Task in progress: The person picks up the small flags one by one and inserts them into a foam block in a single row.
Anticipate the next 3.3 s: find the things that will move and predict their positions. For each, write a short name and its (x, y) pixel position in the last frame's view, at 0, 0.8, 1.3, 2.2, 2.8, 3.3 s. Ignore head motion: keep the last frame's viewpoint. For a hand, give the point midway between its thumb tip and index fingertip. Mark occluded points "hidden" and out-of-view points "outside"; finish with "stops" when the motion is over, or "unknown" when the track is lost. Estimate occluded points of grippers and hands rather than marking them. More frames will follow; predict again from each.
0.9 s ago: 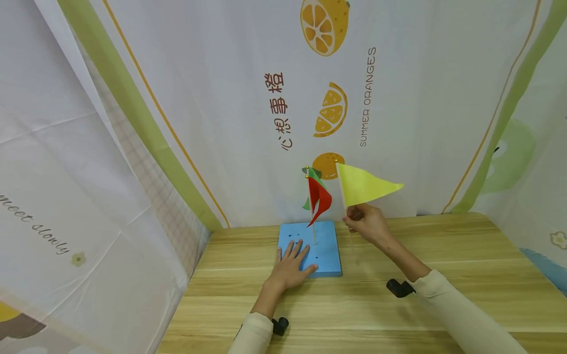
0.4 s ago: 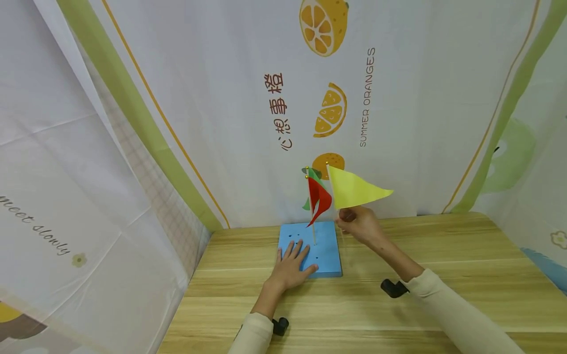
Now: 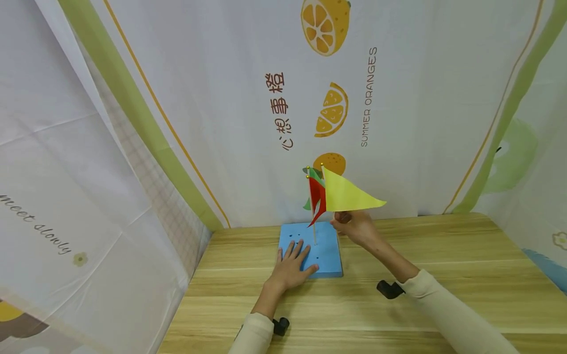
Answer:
yellow triangular flag on a stick: (342, 196) (333, 199) (329, 201) (331, 204) (331, 210) (316, 220)
right hand: (329, 220) (320, 223) (315, 222) (310, 227) (308, 229) (308, 232)

